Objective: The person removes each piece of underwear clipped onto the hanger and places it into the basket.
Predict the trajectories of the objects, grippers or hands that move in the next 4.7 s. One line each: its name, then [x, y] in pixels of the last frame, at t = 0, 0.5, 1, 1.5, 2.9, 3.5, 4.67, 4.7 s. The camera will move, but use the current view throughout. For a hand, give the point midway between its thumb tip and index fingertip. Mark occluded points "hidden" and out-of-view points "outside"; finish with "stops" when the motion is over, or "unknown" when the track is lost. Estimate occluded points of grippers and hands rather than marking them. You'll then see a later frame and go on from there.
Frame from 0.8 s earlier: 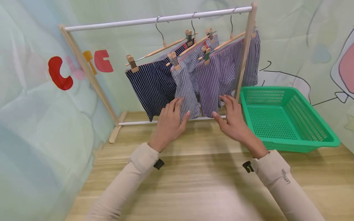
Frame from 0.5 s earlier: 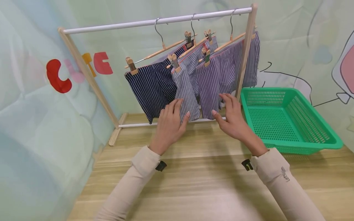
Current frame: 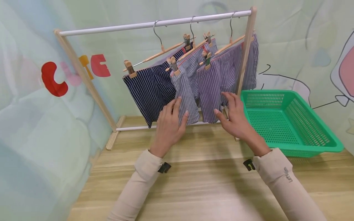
purple striped boxer shorts: [225, 76] [225, 76] [225, 76] [225, 76] [214, 92] [217, 91] [214, 91] [214, 91]
right hand: [212, 102] [210, 91] [207, 79] [204, 69] [202, 64] stops

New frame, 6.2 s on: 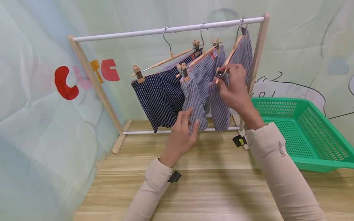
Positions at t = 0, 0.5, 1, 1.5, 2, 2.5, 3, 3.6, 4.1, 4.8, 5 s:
purple striped boxer shorts: [221, 103] [220, 108] [217, 113] [215, 123] [212, 129] [211, 134] [212, 136] [212, 136] [212, 136] [211, 130] [211, 124]
wooden clip hanger: [233, 50] [232, 57] [229, 67] [226, 77] [224, 83] [222, 87] [223, 90] [223, 92] [223, 92] [221, 92] [220, 95]
left hand: [189, 115] [187, 112] [190, 110] [194, 107] [198, 108] [200, 110] [201, 111] [200, 112] [198, 114] [192, 111] [190, 110]
right hand: [210, 76] [210, 82] [208, 89] [204, 98] [202, 105] [201, 110] [201, 113] [200, 115] [198, 116] [200, 116] [209, 112]

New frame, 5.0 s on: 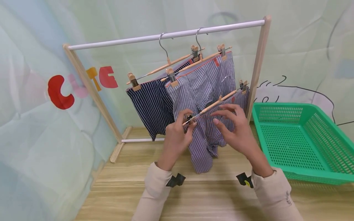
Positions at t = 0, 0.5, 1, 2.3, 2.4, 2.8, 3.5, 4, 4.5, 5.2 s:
purple striped boxer shorts: [210, 132] [209, 127] [212, 129] [214, 135] [215, 135] [215, 135] [217, 135] [219, 136] [221, 138] [221, 139]
wooden clip hanger: [220, 101] [216, 104] [216, 107] [220, 113] [220, 113] [220, 112] [220, 111] [222, 111] stops
left hand: [187, 118] [178, 116] [177, 117] [177, 117] [177, 117] [176, 115] [176, 111] stops
right hand: [208, 119] [233, 107] [245, 99] [252, 100] [252, 100] [251, 103] [254, 102] [257, 101] [261, 101] [261, 103]

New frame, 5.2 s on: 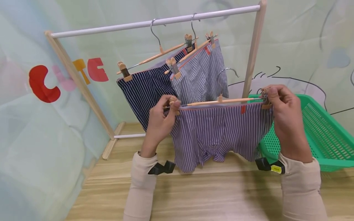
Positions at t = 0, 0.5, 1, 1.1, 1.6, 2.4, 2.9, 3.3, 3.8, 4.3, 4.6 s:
purple striped boxer shorts: [218, 130] [219, 131] [218, 132] [217, 132] [216, 133] [191, 151] [192, 151] stops
left hand: [172, 103] [172, 103] [171, 103] [171, 103] [170, 103] [171, 103] [172, 103] [174, 104] [174, 104] [176, 108] [176, 109]

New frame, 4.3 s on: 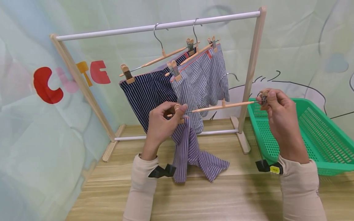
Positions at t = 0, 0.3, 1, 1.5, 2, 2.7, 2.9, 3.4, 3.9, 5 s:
purple striped boxer shorts: [194, 154] [194, 155] [194, 154] [193, 154] [193, 154] [193, 155] [193, 156] [193, 156] [201, 174] [201, 174]

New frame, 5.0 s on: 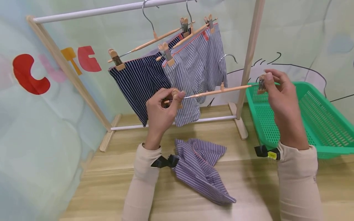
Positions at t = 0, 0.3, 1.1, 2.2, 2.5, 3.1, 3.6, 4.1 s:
wooden clip hanger: [222, 90] [220, 89] [220, 87] [220, 85] [220, 81] [219, 65] [225, 53] [235, 30]
left hand: [176, 97] [176, 96] [182, 96] [190, 102] [192, 105] [190, 105] [194, 113] [198, 118]
right hand: [257, 74] [258, 72] [214, 89] [209, 85] [208, 82] [207, 65] [209, 54] [218, 34]

